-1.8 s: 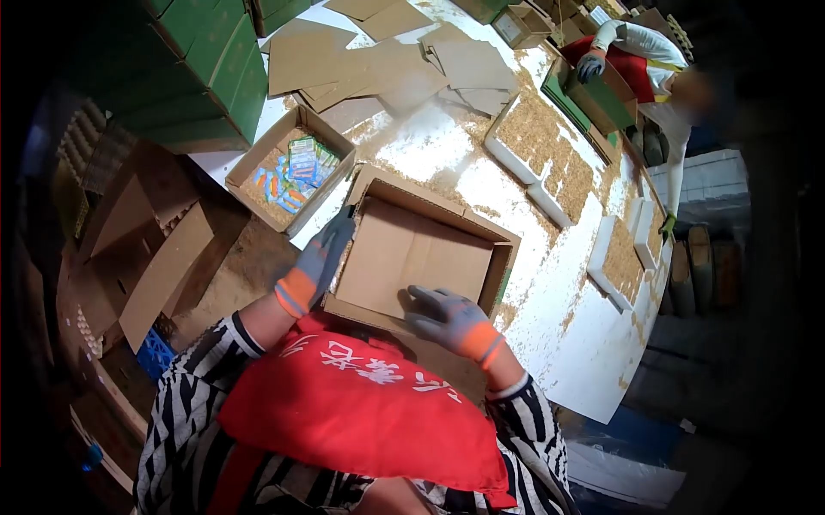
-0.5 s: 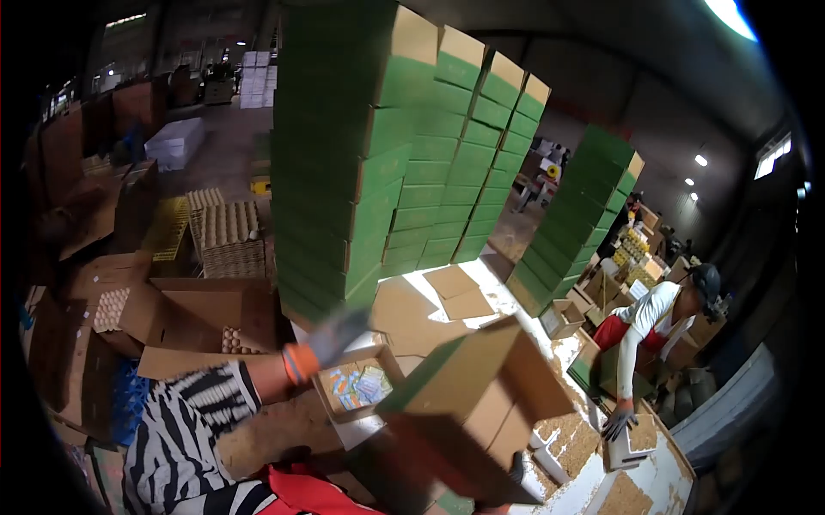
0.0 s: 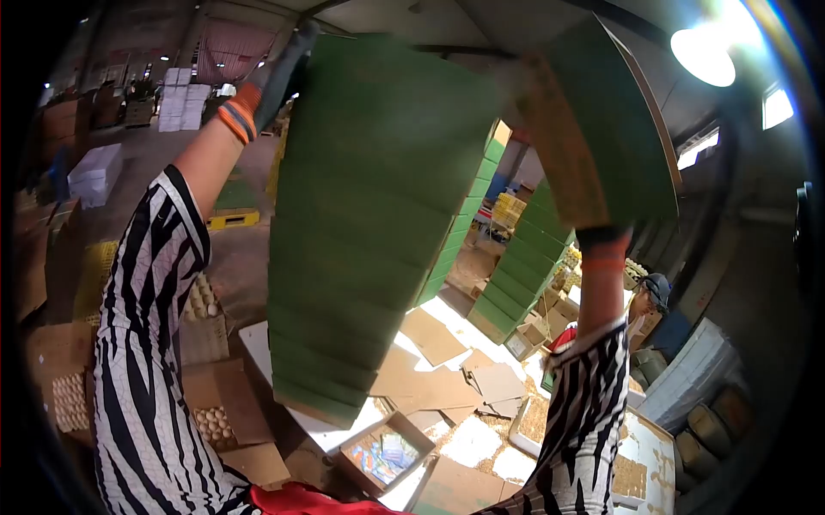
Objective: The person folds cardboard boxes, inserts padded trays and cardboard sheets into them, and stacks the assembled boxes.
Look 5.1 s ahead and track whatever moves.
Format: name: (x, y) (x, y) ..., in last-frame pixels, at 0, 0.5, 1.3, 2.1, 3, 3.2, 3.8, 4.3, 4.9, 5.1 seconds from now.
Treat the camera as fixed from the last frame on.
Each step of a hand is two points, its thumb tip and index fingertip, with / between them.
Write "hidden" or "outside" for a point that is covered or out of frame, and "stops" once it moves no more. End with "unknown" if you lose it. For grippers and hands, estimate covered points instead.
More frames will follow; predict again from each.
green cardboard box: (596, 129) (439, 40) hidden hidden hidden hidden hidden hidden (332, 61) (331, 67)
tall stack of green boxes: (361, 219) (361, 219) (334, 284) (368, 268) (305, 236) (285, 254) (293, 276) (292, 256) (295, 277) (295, 277)
left hand: (302, 55)/(313, 46) (306, 70)/(311, 71) (252, 168)/(257, 159) (283, 237)/(284, 218) (223, 204)/(224, 191) (228, 192)/(229, 180) (235, 208)/(236, 194) (228, 207)/(232, 197) (221, 194)/(233, 190) (222, 193)/(233, 191)
right hand: (617, 186)/(598, 160) (509, 76)/(498, 90) (384, 355)/(383, 351) (355, 405)/(344, 399) (308, 373)/(330, 370) (303, 365)/(319, 361) (308, 363)/(316, 354) (308, 360)/(320, 351) (354, 83)/(372, 58) (367, 84)/(371, 69)

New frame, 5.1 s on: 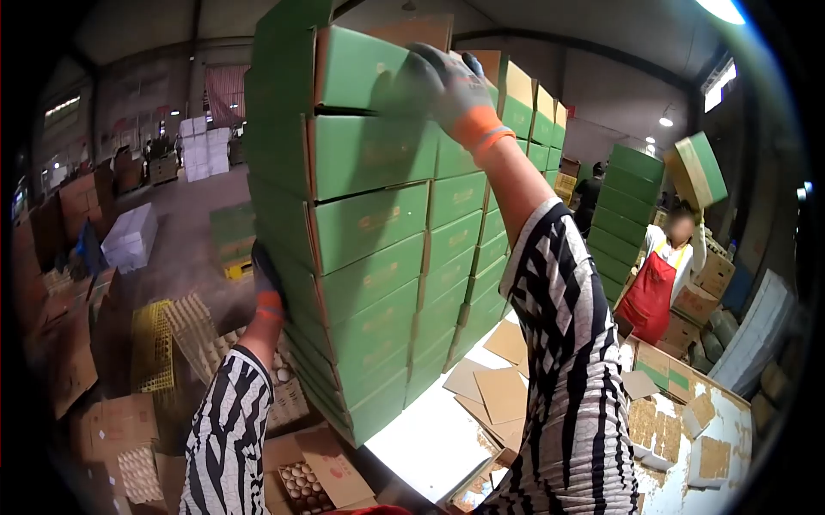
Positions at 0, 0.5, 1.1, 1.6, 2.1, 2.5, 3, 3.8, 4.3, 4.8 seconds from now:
green and brown folding box: (589, 513) (589, 513) (589, 513) (589, 513) outside (648, 501) outside outside outside (630, 497)
left hand: (255, 248)/(269, 240) (254, 250)/(265, 240) (235, 264)/(239, 249) (441, 506)/(452, 488) outside/(527, 505) (613, 502)/(599, 490) outside/(633, 513) (630, 511)/outside (620, 500)/(606, 478) (566, 472)/(580, 481)
right hand: (414, 70)/(412, 51) (395, 76)/(418, 45) (424, 326)/(442, 275) outside outside (679, 501)/(681, 496) outside/(681, 483) outside outside outside/(676, 497)

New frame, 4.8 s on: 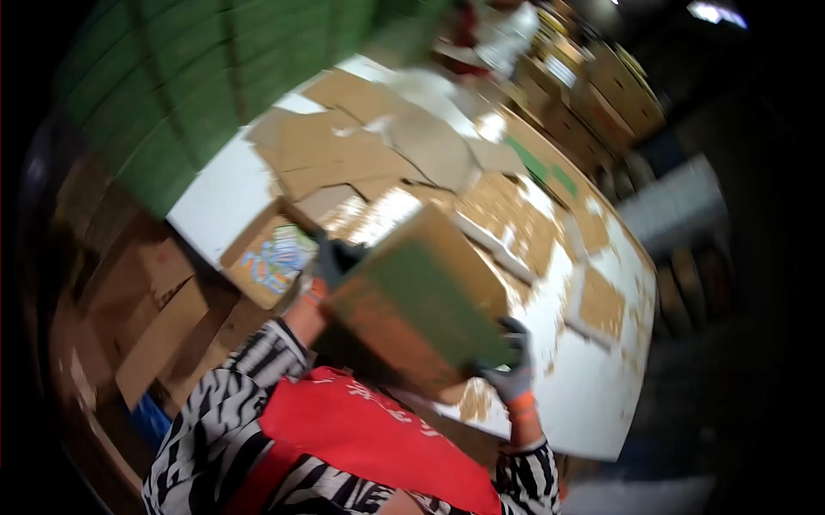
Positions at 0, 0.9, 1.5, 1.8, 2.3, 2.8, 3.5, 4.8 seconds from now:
green and brown folding box: (415, 299) (407, 335) (392, 327) (403, 323) (410, 317) (437, 330) (437, 327) (429, 344)
white foam tray with husk padding: (526, 245) (532, 255) (537, 410) (539, 419) (505, 352) (447, 329) (431, 330) hidden
left hand: (325, 232)/(343, 249) (346, 290)/(338, 279) (355, 266)/(347, 251) (372, 262)/(369, 255) (419, 276)/(416, 264) (409, 276)/(407, 264) (422, 275)/(409, 263) (280, 247)/(261, 242)
right hand: (475, 364)/(499, 337) (544, 286)/(542, 291) (538, 437)/(536, 437) (536, 449)/(535, 444) (549, 381)/(558, 360) (498, 343)/(505, 334) (465, 329)/(481, 305) (410, 172)/(401, 157)

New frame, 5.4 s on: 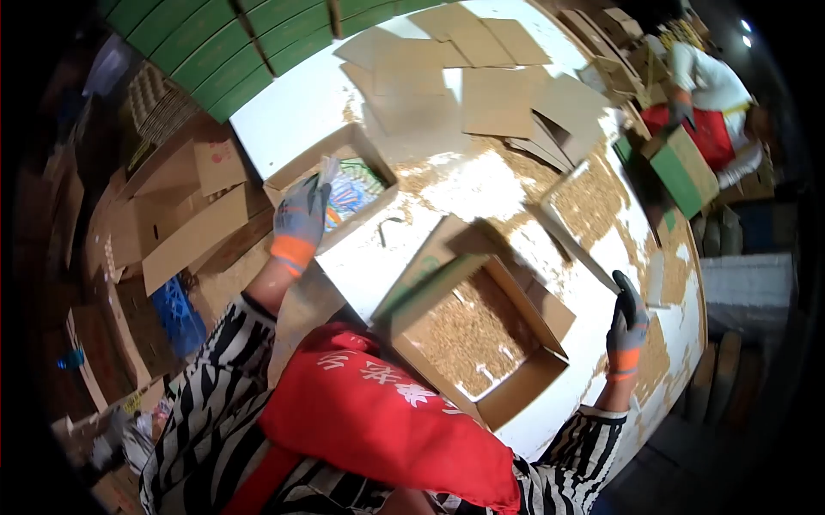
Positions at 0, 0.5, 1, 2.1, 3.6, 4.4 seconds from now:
green and brown folding box: (477, 341) (477, 341) (464, 316) (289, 97) (325, 105) (325, 105)
green and brown folding box: (432, 270) (432, 270) (432, 270) (432, 270) (512, 345) (511, 358)
brown cardboard sheet: (574, 247) (523, 339) (481, 350) (284, 89) (307, 112) (307, 112)
left hand: (326, 186)/(325, 184) (429, 308)/(449, 281) (453, 314)/(439, 279) (249, 82)/(262, 83) (511, 357)/(513, 342) (506, 342)/(496, 316)
right hand: (626, 296)/(619, 279) (525, 418)/(527, 399) (545, 389)/(556, 367) (481, 298)/(488, 286) (590, 398)/(605, 388) (534, 466)/(544, 465)

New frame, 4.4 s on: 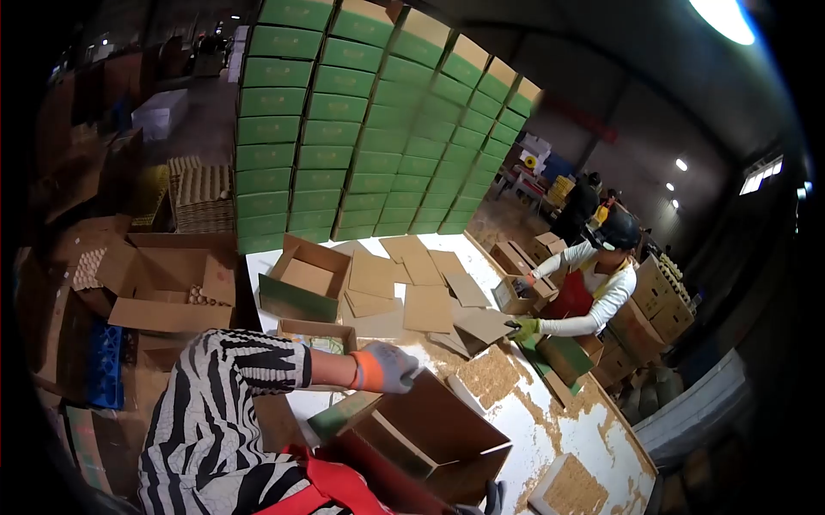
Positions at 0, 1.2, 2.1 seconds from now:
green and brown folding box: (419, 444) (445, 422) (377, 441)
white foam tray with husk padding: (569, 489) (569, 489) (543, 503)
left hand: (408, 386)/(403, 377) (383, 351)/(400, 374) (363, 392)/(360, 380)
right hand: (447, 508)/(455, 500) (478, 467)/(484, 459) outside

